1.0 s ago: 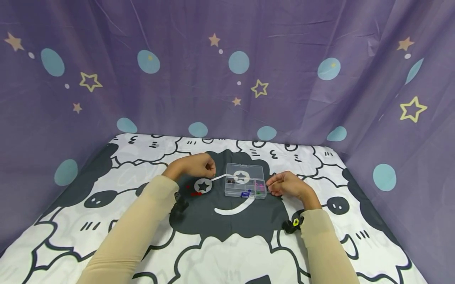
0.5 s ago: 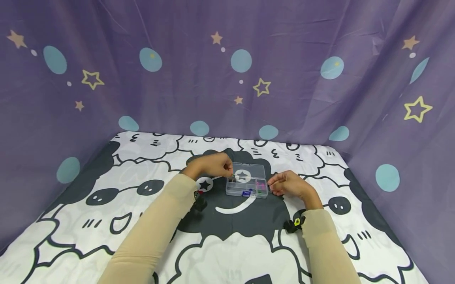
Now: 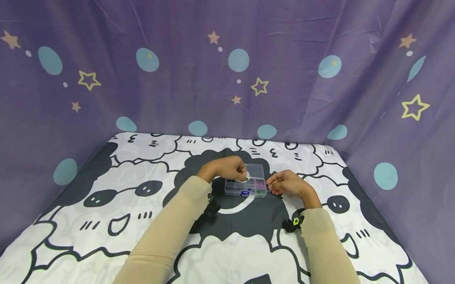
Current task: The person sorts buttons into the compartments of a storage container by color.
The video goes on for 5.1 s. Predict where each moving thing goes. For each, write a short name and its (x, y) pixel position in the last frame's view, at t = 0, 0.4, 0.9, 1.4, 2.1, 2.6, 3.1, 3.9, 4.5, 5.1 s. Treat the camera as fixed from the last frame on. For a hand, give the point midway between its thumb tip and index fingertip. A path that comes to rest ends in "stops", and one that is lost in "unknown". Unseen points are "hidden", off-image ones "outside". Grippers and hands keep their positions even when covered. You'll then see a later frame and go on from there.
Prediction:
small green button: (246, 179) (253, 181) (258, 188) hidden hidden hidden hidden hidden hidden hidden
left hand: (235, 177) (245, 181) (252, 186) (252, 188) (245, 186) (231, 182) (213, 182) (188, 182) (179, 187) (182, 187)

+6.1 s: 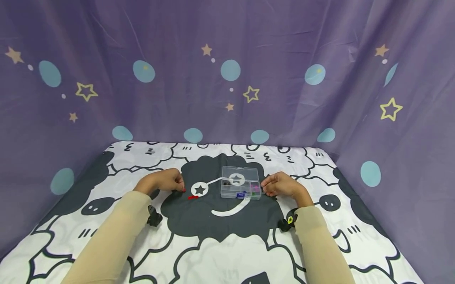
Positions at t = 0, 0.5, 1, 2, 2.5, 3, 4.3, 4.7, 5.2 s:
small red button: (184, 191) (191, 187) (202, 184) (223, 186) (226, 192) stops
left hand: (176, 191) (184, 185) (196, 182) (213, 183) (215, 185) (208, 186) (182, 198) stops

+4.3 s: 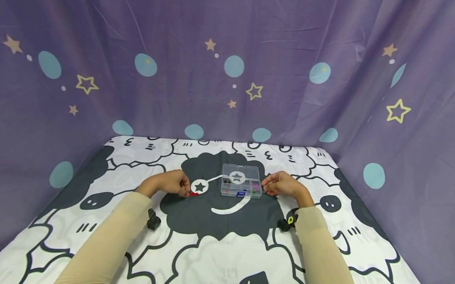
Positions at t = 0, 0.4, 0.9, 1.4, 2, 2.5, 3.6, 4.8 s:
small red button: (191, 195) (191, 195) (188, 194) (188, 190) (197, 184) (207, 182) (224, 188) (226, 189)
left hand: (182, 195) (181, 196) (179, 194) (180, 190) (190, 183) (199, 182) (216, 185) (189, 189)

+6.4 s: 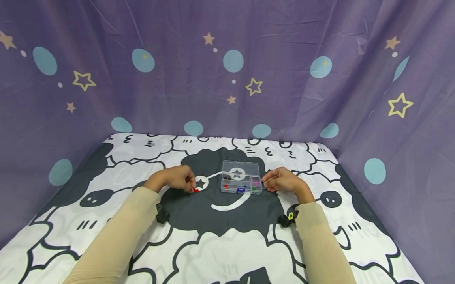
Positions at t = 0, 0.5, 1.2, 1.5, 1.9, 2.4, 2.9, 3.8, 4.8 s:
small red button: (193, 190) (195, 187) (203, 183) (208, 182) (214, 182) (223, 183) stops
left hand: (185, 191) (186, 189) (196, 183) (201, 182) (208, 182) (215, 183) (217, 183) (197, 183) (189, 191)

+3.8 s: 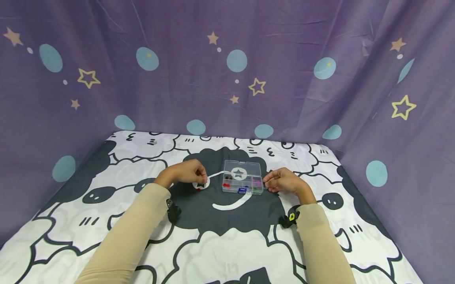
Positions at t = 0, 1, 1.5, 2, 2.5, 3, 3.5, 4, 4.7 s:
small red button: (198, 189) (199, 189) (199, 188) (201, 184) (206, 181) (212, 179) (220, 180) (227, 182) (227, 185)
left hand: (199, 182) (191, 190) (190, 190) (193, 185) (198, 182) (206, 180) (213, 180) (218, 182) (217, 183)

